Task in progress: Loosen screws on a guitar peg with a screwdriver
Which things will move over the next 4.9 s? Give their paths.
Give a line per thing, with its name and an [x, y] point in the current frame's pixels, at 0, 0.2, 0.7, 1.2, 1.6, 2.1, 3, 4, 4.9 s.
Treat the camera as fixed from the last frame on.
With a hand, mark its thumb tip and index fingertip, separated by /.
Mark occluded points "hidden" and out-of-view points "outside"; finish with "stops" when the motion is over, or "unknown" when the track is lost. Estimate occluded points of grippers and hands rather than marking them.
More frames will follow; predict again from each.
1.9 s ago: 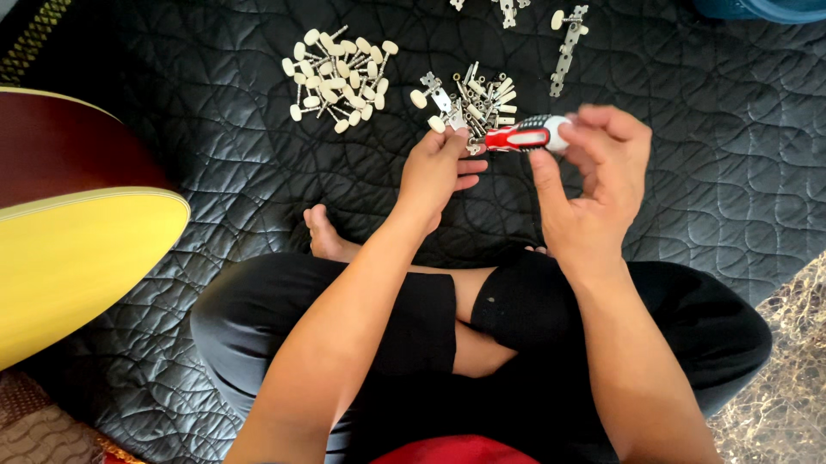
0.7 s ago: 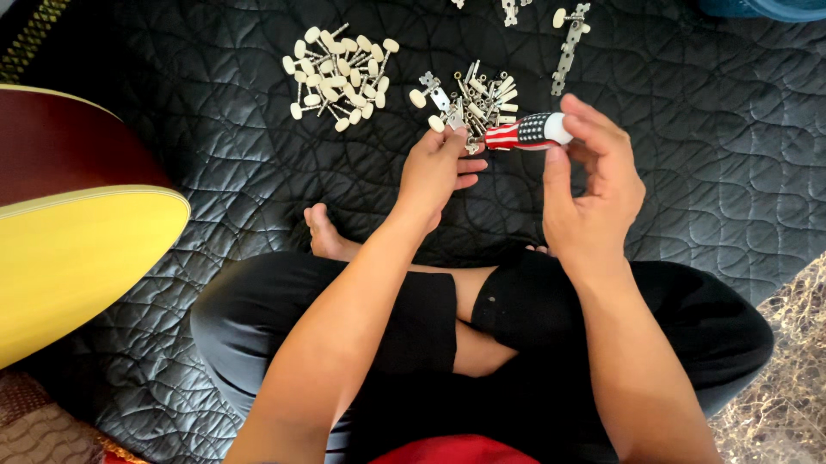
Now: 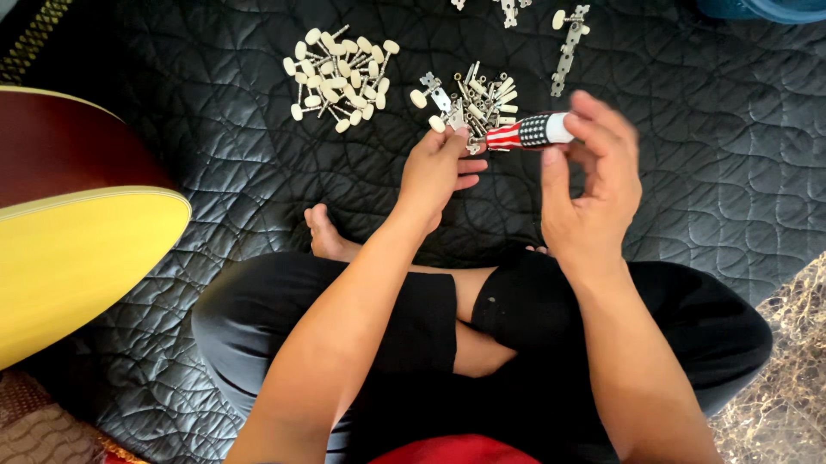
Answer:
right hand: [555, 143]/[569, 119] [549, 144]/[569, 119] [540, 148]/[566, 123] [556, 143]/[566, 125] [566, 142]/[571, 122] [555, 141]/[576, 124] [556, 142]/[578, 131] [560, 141]/[576, 118] [536, 145]/[577, 120]

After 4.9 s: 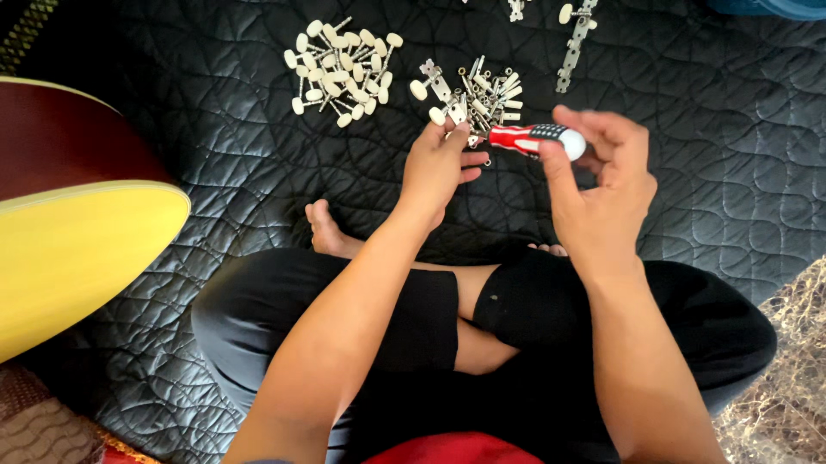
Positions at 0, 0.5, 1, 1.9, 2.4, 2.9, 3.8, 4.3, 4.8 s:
flag-pattern screwdriver: [533, 139] [550, 146] [558, 146] [512, 193] [518, 187] stops
silver tuner plate: [450, 102] [452, 78] [447, 87] [451, 82] [485, 139] [524, 122] [492, 136] [483, 125] [417, 69]
cream-knob tuning peg: hidden hidden hidden [462, 131] [517, 140] [561, 136] [636, 115] [397, 141] hidden
cream-knob tuning peg: [439, 115] [434, 98] [433, 103] [436, 103] [476, 150] [517, 152] [487, 167] [476, 169] [473, 193]
cream-knob tuning peg: [419, 89] [407, 72] [410, 78] [409, 78] [441, 160] [481, 167] hidden hidden hidden
left hand: [463, 125]/[468, 126] [467, 106]/[475, 99] [462, 113]/[470, 110] [461, 100]/[459, 92] [518, 138]/[503, 133] [503, 120]/[504, 104] [493, 137]/[495, 149] [470, 132]/[479, 134] [409, 81]/[423, 106]
right hand: [544, 143]/[587, 117] [566, 163]/[586, 132] [574, 162]/[596, 131] [520, 178]/[541, 159] [512, 150]/[507, 150] [557, 136]/[540, 153] [635, 119]/[622, 125] [398, 144]/[400, 140] [645, 232]/[673, 198]

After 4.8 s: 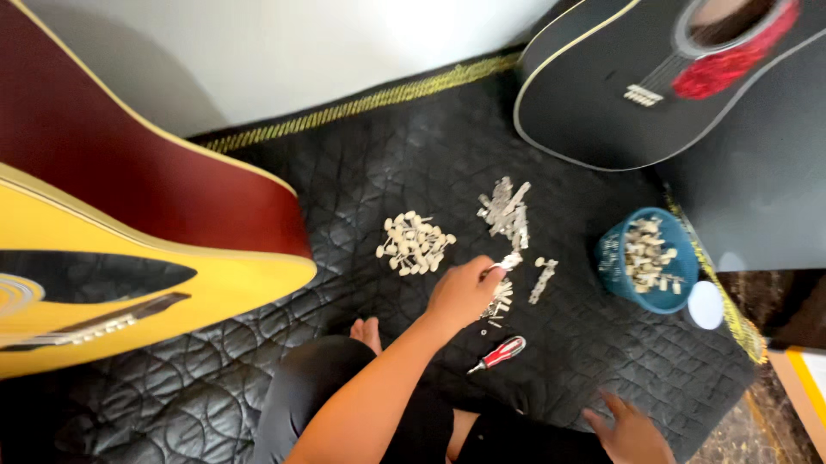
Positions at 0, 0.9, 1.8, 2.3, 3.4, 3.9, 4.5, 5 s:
silver tuner plate: [502, 266] [486, 324] [461, 303] hidden [456, 306] [444, 315] hidden hidden
cream-knob tuning peg: [520, 339] [503, 362] [536, 337] [456, 315] hidden hidden hidden hidden
cream-knob tuning peg: hidden hidden hidden hidden [479, 351] [517, 354] hidden hidden
left hand: [499, 270]/[495, 283] [492, 364]/[494, 355] [467, 324]/[471, 322] [442, 356]/[438, 347] [474, 332]/[474, 330] [455, 340]/[449, 334] [484, 361]/[475, 362] [472, 336]/[458, 320]
right hand: [583, 408]/[596, 390] [505, 379]/[502, 365] [539, 346]/[540, 352] [463, 321]/[455, 316] [496, 359]/[496, 361] [519, 361]/[514, 350] [483, 351]/[482, 325] [511, 337]/[505, 338]

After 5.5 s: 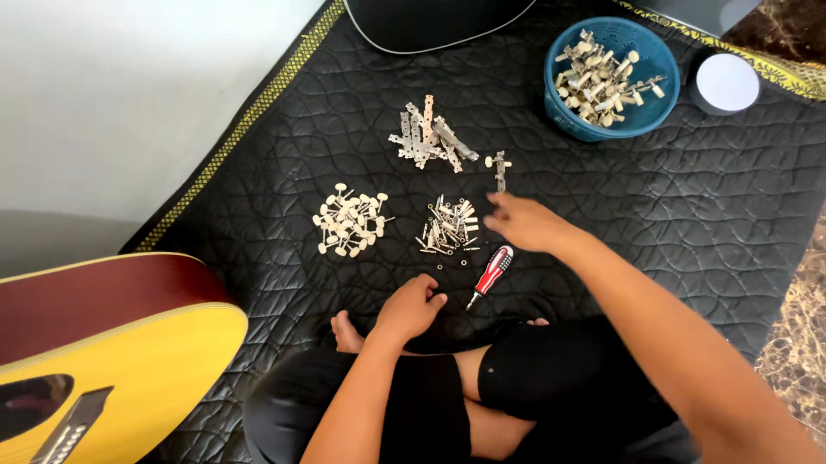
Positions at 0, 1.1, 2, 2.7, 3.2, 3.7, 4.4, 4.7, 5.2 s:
flag-pattern screwdriver: [492, 273] [492, 273] [492, 273] [492, 273] [485, 287] [446, 256] [463, 241] stops
gold tuner assembly with white knobs: hidden hidden [529, 175] [431, 227] [428, 218] [397, 206] [392, 199] [397, 199] [401, 203]
left hand: [444, 298]/[435, 288] [461, 347]/[432, 273] [471, 336]/[435, 273] [425, 220]/[432, 220] [437, 223]/[430, 213] [404, 207]/[394, 197] [400, 210]/[386, 197] [407, 212]/[391, 196] [410, 213]/[394, 193]
right hand: [485, 218]/[492, 199] [596, 111]/[602, 96] [548, 182]/[538, 180] [498, 258]/[497, 237] [506, 287]/[501, 266] [462, 265]/[460, 262] [480, 263]/[478, 236] [479, 259]/[478, 234] [472, 260]/[471, 240]

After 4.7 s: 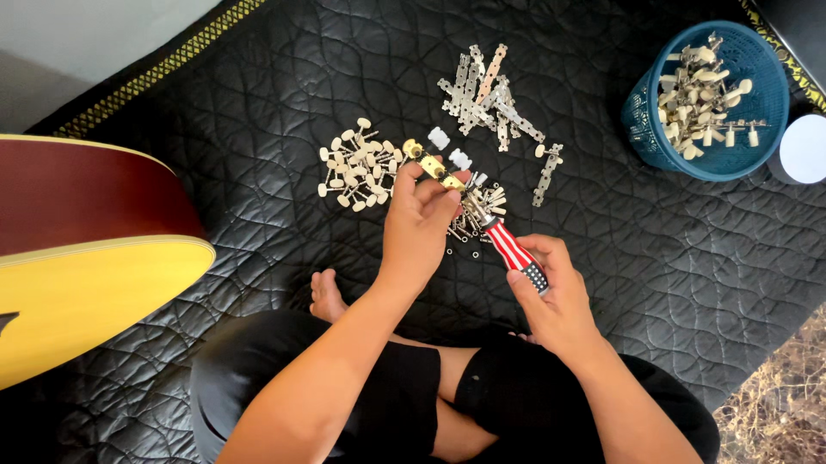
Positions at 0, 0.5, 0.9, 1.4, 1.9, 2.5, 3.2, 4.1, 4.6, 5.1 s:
flag-pattern screwdriver: [512, 251] [507, 255] [522, 244] [517, 247] [589, 236] [567, 232] [526, 261] [524, 268] stops
gold tuner assembly with white knobs: [447, 174] [449, 181] [464, 179] [477, 191] [535, 253] [497, 220] [484, 192] [491, 196] [487, 205] [487, 207]
left hand: [454, 195]/[439, 167] [456, 196]/[443, 164] [451, 182]/[470, 172] [489, 209]/[482, 201] [526, 260]/[525, 248] [518, 246]/[502, 230] [485, 206]/[481, 209] [483, 211]/[476, 220] [481, 216]/[469, 230] [479, 222]/[469, 234]
right hand: [516, 275]/[523, 245] [509, 275]/[515, 250] [526, 260]/[521, 234] [519, 266]/[518, 230] [553, 248]/[558, 233] [552, 242]/[562, 223] [522, 278]/[529, 240] [532, 269]/[522, 239] [516, 271]/[515, 243] [511, 274]/[512, 243]

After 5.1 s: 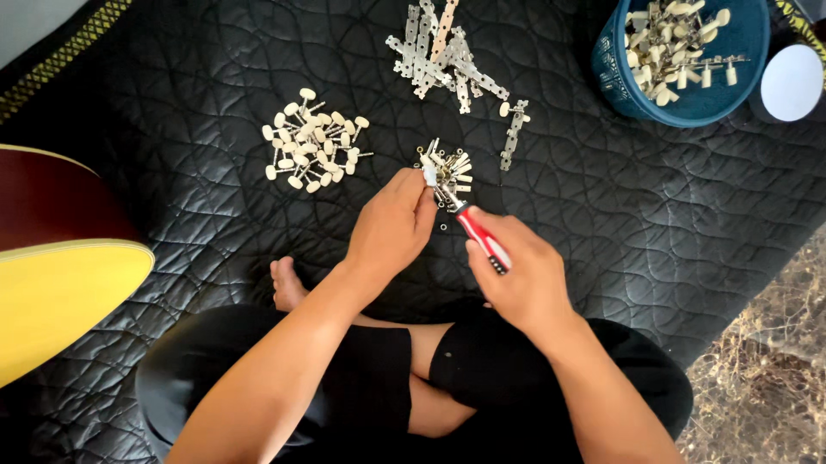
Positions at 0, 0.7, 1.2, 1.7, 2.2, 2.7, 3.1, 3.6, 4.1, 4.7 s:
flag-pattern screwdriver: [481, 237] [490, 218] [525, 205] [536, 191] [532, 193] [529, 194] [527, 188] [523, 187] [523, 195] [505, 193]
gold tuner assembly with white knobs: [438, 174] [438, 176] [449, 183] [468, 218] [463, 215] [460, 212] [457, 209] [447, 200] [447, 191] [419, 175]
left hand: [430, 191]/[422, 205] [431, 183]/[422, 198] [445, 197]/[451, 202] [472, 224]/[473, 232] [466, 218]/[467, 230] [464, 215]/[464, 227] [460, 213]/[461, 223] [452, 207]/[456, 209] [448, 204]/[451, 211] [419, 192]/[425, 194]
right hand: [469, 244]/[467, 211] [490, 238]/[468, 217] [518, 218]/[569, 196] [570, 211]/[584, 171] [575, 203]/[584, 185] [560, 202]/[578, 189] [570, 196]/[585, 177] [558, 188]/[579, 172] [557, 212]/[595, 190] [542, 208]/[571, 195]

